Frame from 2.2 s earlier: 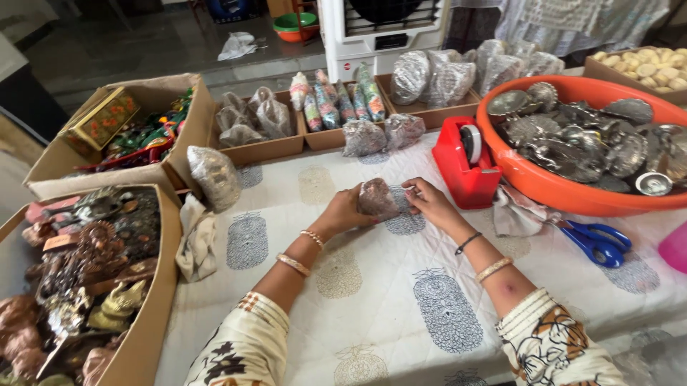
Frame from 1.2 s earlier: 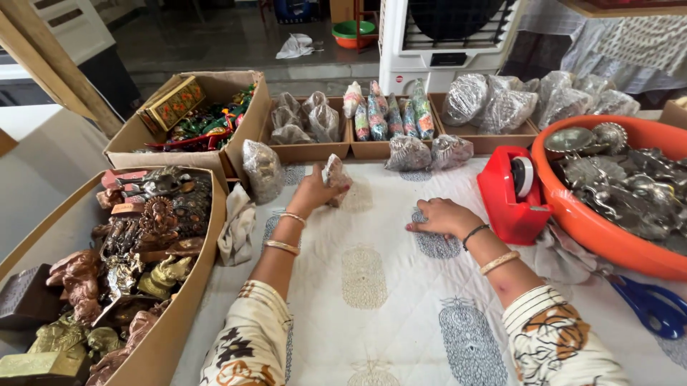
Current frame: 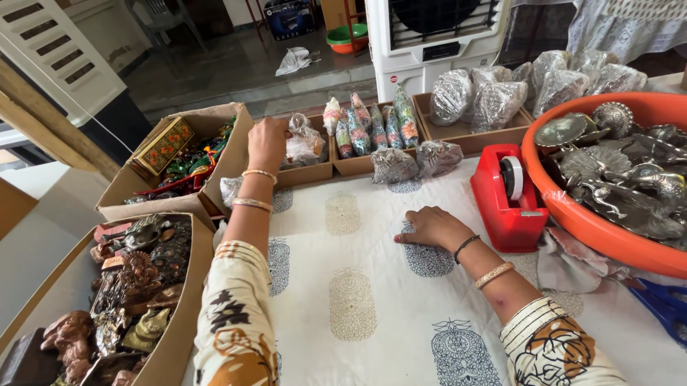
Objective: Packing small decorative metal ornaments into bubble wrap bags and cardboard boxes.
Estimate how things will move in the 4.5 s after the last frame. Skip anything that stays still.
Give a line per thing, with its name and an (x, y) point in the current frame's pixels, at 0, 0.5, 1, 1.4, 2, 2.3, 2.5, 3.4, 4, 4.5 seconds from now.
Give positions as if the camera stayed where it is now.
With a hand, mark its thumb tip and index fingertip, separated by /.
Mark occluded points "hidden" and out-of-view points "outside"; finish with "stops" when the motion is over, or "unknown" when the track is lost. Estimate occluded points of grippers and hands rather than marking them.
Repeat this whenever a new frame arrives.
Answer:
small bubble-wrapped copper figurine: (304, 146) (315, 150) (316, 150) (310, 151) (310, 155) (309, 163) (309, 163) (306, 155) (311, 152) (311, 150)
left hand: (283, 127)/(285, 133) (301, 130)/(301, 133) (304, 122)/(306, 125) (298, 132)/(298, 133) (311, 137)/(304, 137) (304, 140)/(299, 121) (311, 148)/(310, 130) (319, 150)/(308, 138) (311, 156)/(315, 137) (313, 150)/(301, 132)

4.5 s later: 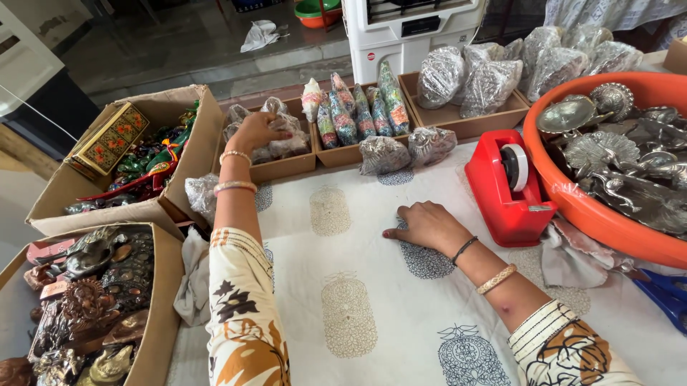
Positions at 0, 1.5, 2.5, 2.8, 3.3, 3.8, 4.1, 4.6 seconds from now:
left hand: (290, 137)/(275, 117) (366, 221)/(355, 191) (232, 344)/(226, 316) (104, 287)/(88, 254) (213, 252)/(202, 236) (429, 278)/(435, 247) (427, 272)/(436, 241) (432, 271)/(441, 240)
right hand: (385, 236)/(409, 224) (390, 232)/(413, 221) (400, 235)/(409, 217) (404, 242)/(412, 222) (411, 286)/(422, 267) (501, 385)/(522, 374) outside outside

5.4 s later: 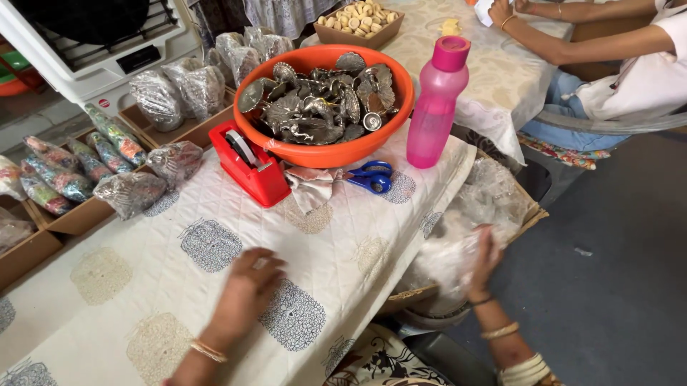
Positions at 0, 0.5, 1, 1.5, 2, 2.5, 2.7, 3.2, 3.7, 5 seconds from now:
clear bubble wrap sheet: (449, 257) (296, 295) (158, 250) (161, 246) (165, 284) (161, 274) (154, 273) (157, 286) (141, 293) (191, 267)
left hand: (280, 279)/(284, 265) (298, 296)/(297, 260) (126, 256)/(131, 252) (101, 275)/(111, 282) (142, 274)/(125, 251) (98, 291)/(100, 264) (85, 304)/(85, 275) (167, 261)/(149, 241) (87, 282)/(79, 288) (200, 290)/(195, 252)
right hand: (486, 234)/(474, 234) (299, 304)/(285, 280) (185, 235)/(179, 221) (223, 213)/(204, 215) (201, 268)/(178, 258) (202, 304)/(197, 292) (201, 319)/(210, 293) (203, 325)/(211, 298) (200, 336)/(211, 307) (257, 261)/(227, 248)

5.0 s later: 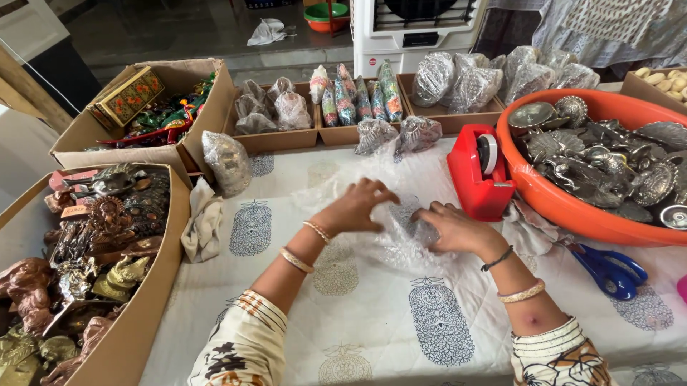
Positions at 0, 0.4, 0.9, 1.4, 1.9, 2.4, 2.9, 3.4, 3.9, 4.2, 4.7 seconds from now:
clear bubble wrap sheet: (386, 212) (385, 214) (381, 218) (382, 213) (408, 201) (425, 199) (434, 195) (413, 197) (446, 233) (435, 246) (394, 254)
left hand: (381, 233)/(398, 204) (350, 253)/(376, 197) (390, 194)/(404, 175) (348, 165)/(343, 162) (370, 175)/(367, 162) (411, 241)/(417, 208) (423, 258)/(459, 222) (356, 159)/(355, 146) (389, 282)/(427, 280) (392, 201)/(392, 175) (349, 179)/(347, 175)
right hand: (429, 245)/(416, 218) (443, 201)/(453, 185) (423, 225)/(415, 209) (440, 201)/(434, 187) (475, 169)/(478, 172) (503, 162)/(504, 147) (520, 155)/(528, 146) (529, 150)/(527, 159) (545, 152)/(531, 151) (535, 158)/(522, 156) (506, 157)/(494, 164)

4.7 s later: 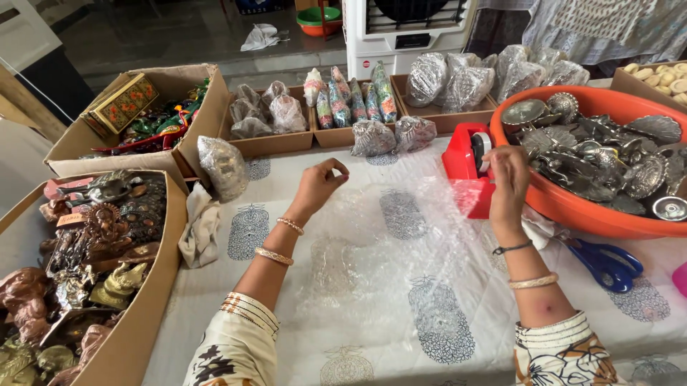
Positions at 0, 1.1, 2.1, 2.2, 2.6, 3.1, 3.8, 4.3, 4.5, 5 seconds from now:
clear bubble wrap sheet: (392, 252) (404, 267) (389, 249) (386, 244) (374, 236) (367, 238) (365, 224) (367, 208) (363, 216) (353, 225)
left hand: (346, 178)/(344, 174) (398, 199)/(398, 180) (369, 201)/(368, 197) (358, 203)/(359, 197) (329, 197)/(333, 194) (355, 206)/(352, 168) (340, 169)/(337, 169) (353, 191)/(341, 175) (380, 256)/(377, 219) (316, 305)/(316, 274)
right hand: (500, 154)/(490, 161) (405, 218)/(398, 212) (447, 175)/(445, 176) (454, 171)/(450, 172) (451, 174)/(458, 166) (393, 229)/(393, 192) (397, 213)/(397, 195) (406, 208)/(413, 180) (384, 218)/(389, 193) (382, 240)/(386, 205)

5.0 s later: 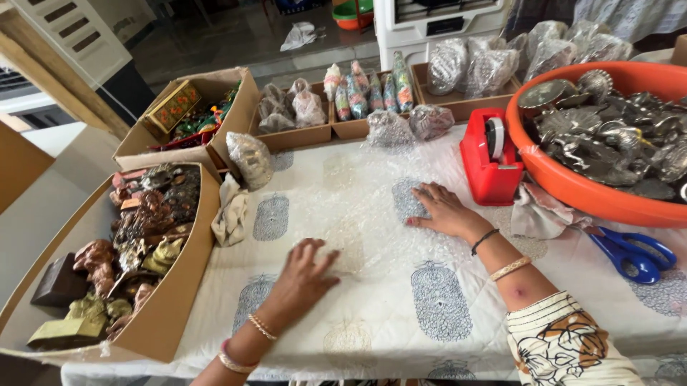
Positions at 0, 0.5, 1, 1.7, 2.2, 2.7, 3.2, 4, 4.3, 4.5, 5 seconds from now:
clear bubble wrap sheet: (381, 209) (377, 211) (367, 217) (378, 215) (382, 213) (383, 216) (373, 211) stops
leaf-shaped silver metal dish: outside outside outside outside outside outside outside (676, 66) (634, 96) (625, 92) (684, 99)
left hand: (340, 279)/(340, 251) (335, 255)/(339, 249) (304, 272)/(305, 271) (401, 211)/(407, 182) (383, 203)/(386, 176) (400, 218)/(405, 190) (399, 219)/(403, 190) (398, 220)/(403, 192) (398, 219)/(403, 192) stops
right hand: (408, 223)/(413, 189) (404, 223)/(406, 190) (405, 224)/(406, 192) (420, 239)/(414, 199) (430, 247)/(414, 202) (424, 222)/(419, 198) (587, 60)/(589, 57) (686, 54)/outside (629, 90)/(640, 91) (620, 90)/(628, 86) (615, 137)/(610, 126)

